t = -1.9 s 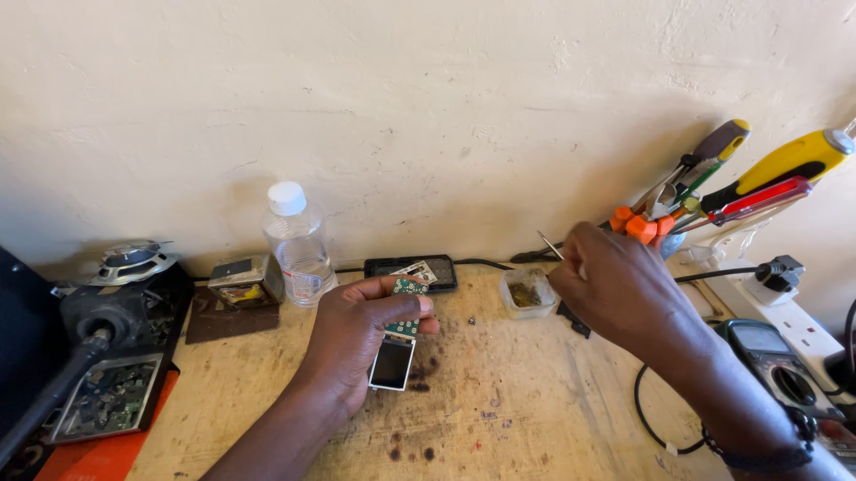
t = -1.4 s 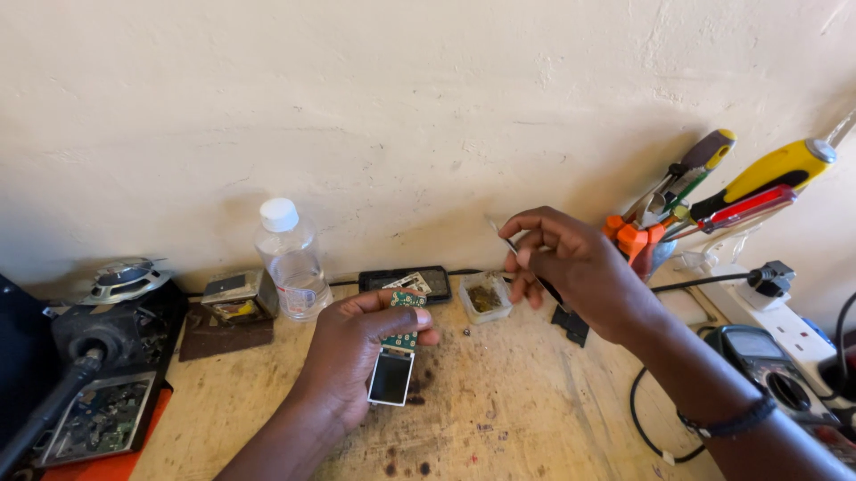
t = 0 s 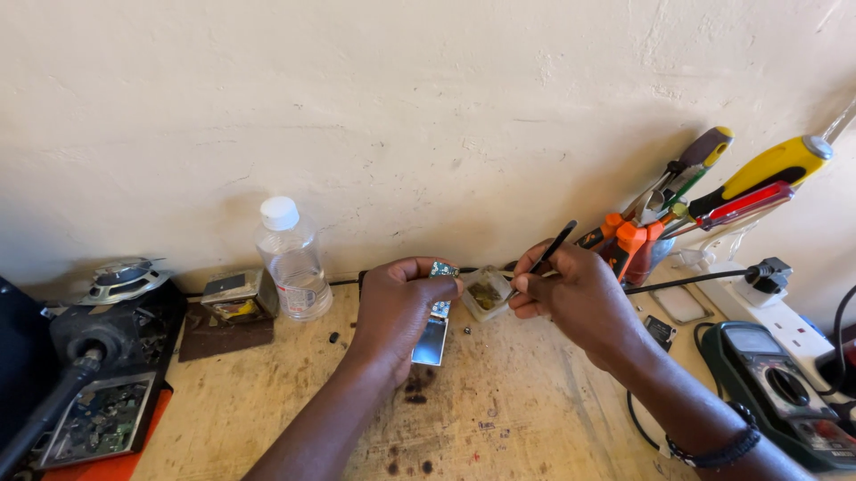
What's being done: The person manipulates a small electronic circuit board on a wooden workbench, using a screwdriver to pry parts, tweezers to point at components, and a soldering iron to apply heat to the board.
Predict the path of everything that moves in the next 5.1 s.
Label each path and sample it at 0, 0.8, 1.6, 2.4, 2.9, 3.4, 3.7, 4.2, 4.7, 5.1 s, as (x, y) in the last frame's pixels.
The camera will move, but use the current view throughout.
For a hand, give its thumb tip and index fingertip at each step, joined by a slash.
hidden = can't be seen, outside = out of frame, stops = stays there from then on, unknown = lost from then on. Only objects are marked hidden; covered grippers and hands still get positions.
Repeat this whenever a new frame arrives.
green phone circuit board with screen: (436, 314) (438, 314) (439, 315) (423, 336) (426, 345) stops
black metal tweezers: (542, 259) (516, 265) (509, 268) (533, 254) (512, 263) (506, 266) (507, 267) (515, 258) (504, 261) (502, 262)
small clear plastic tub of flux: (486, 293) (489, 291) (488, 288) (485, 271) stops
left hand: (462, 290)/(461, 268) (464, 292)/(459, 267) (468, 295)/(464, 268) (453, 307)/(447, 304) (457, 313)/(454, 307) stops
right hand: (519, 282)/(512, 276) (491, 266)/(492, 256) (487, 268)/(485, 261) (511, 258)/(518, 258) (494, 275)/(504, 264) (490, 279)/(499, 267) (489, 279)/(500, 266) (496, 269)/(507, 261) stops

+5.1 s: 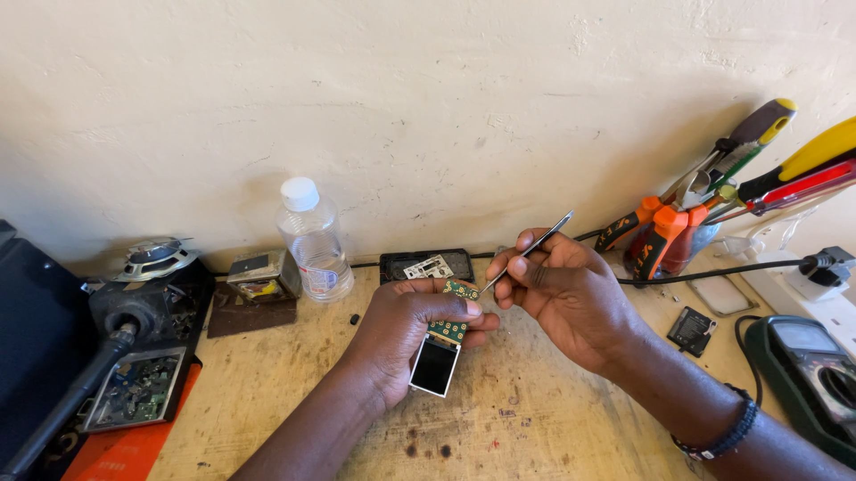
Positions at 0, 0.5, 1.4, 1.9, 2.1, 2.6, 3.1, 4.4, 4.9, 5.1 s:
green phone circuit board with screen: (444, 337) (443, 336) (442, 335) (444, 334) (444, 334) (438, 330) (422, 321) (473, 298) (451, 295) (451, 292)
black metal tweezers: (527, 253) (526, 253) (527, 255) (530, 250) (531, 250) (586, 213) (593, 260) (581, 314) stops
left hand: (478, 311)/(471, 304) (476, 309)/(471, 304) (475, 309)/(468, 302) (476, 308)/(473, 303) (476, 308)/(474, 300) (471, 302)/(467, 298) (455, 293)/(455, 281) (498, 291)/(479, 284) (471, 281)/(474, 261) (472, 280)/(474, 260)
right hand: (515, 263)/(526, 250) (513, 268)/(526, 251) (515, 267)/(528, 252) (515, 263)/(529, 252) (516, 260)/(530, 250) (553, 228)/(560, 221) (567, 263)/(562, 267) (208, 352)/(147, 352) (121, 375)/(119, 372) (150, 360)/(111, 364)

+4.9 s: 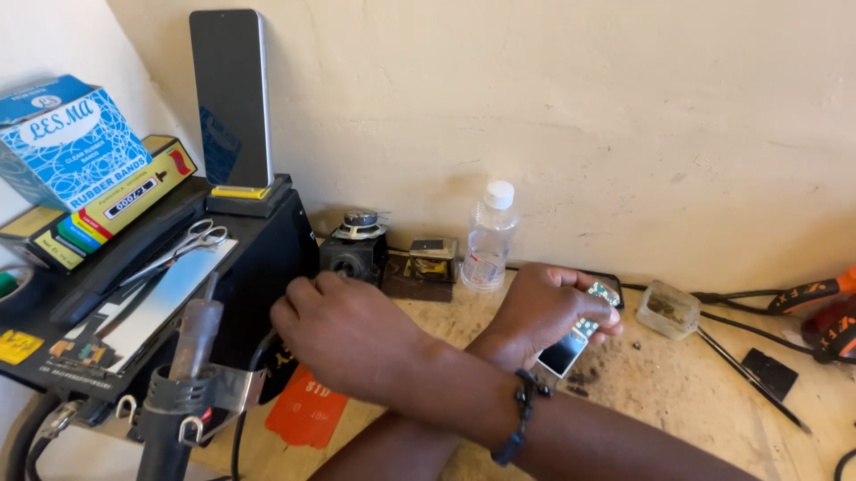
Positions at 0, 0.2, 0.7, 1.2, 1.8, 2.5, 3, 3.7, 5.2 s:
green phone circuit board with screen: (580, 329) (581, 325) (574, 325) (574, 321) (565, 314) (417, 297) (400, 306) (399, 306) (502, 335)
black corded soldering iron: (340, 273) (340, 273) (340, 273) (333, 298) (354, 297) (566, 265) (471, 274) (484, 270) (657, 312)
left hand: (608, 320)/(610, 300) (611, 319)/(612, 300) (598, 315)/(603, 297) (609, 305)/(598, 295) (596, 298)/(599, 291) (439, 283)/(439, 264) (428, 289)/(421, 271) (426, 294)/(421, 281) (539, 335)/(538, 316)
right hand: (299, 323)/(295, 320) (322, 317)/(295, 312) (316, 332)/(247, 346) (303, 365)/(275, 366) (350, 281)/(330, 276) (578, 235)/(582, 240) (452, 269)/(469, 268) (454, 261)/(473, 264) (652, 286)/(672, 286)

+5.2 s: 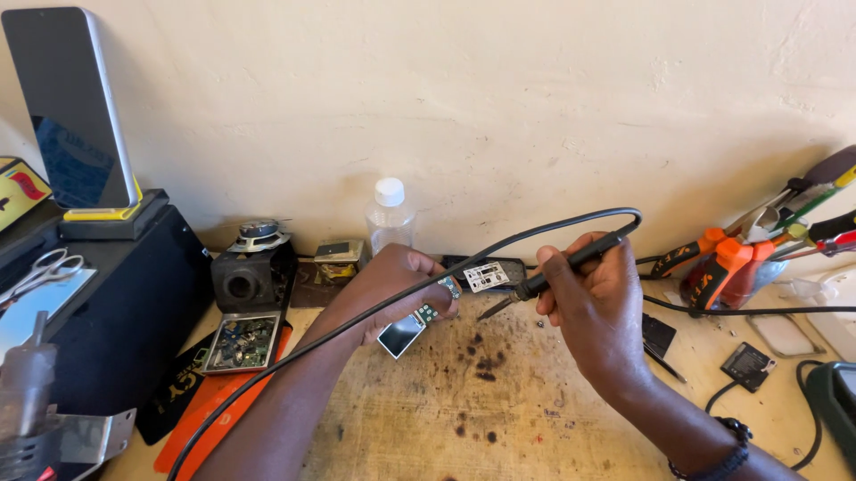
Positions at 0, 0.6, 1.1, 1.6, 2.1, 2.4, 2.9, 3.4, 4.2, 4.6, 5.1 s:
black corded soldering iron: (551, 277) (548, 274) (548, 272) (544, 277) (544, 277) (544, 277) (567, 263) (563, 280) (559, 281) stops
right hand: (549, 254)/(567, 252) (546, 252)/(565, 252) (547, 248)/(567, 249) (543, 253)/(563, 256) (542, 253)/(562, 257) (544, 254)/(562, 256) (573, 245)/(593, 240) (542, 286)/(587, 266) (538, 281)/(583, 263) (538, 283)/(580, 263) (533, 284)/(575, 268)

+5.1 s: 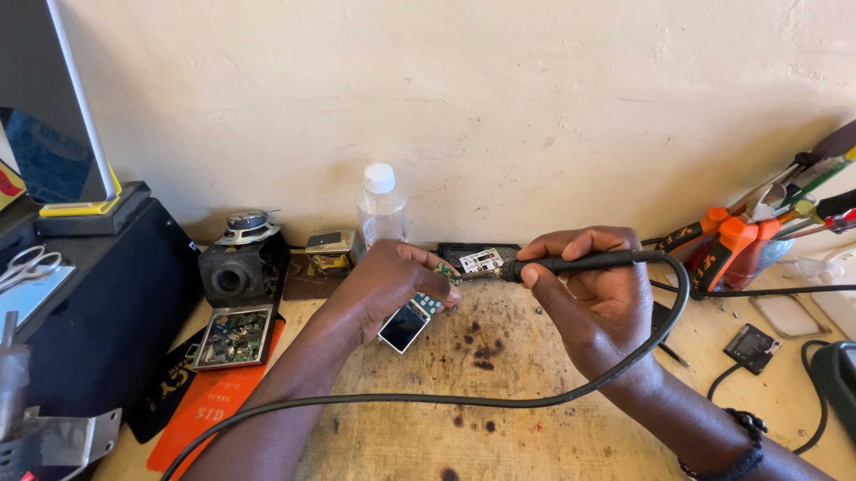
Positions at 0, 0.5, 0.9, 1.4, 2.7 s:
right hand: (528, 270)/(571, 252) (523, 279)/(562, 262) (522, 280)/(562, 264) (521, 283)/(558, 268) (529, 268)/(556, 258)

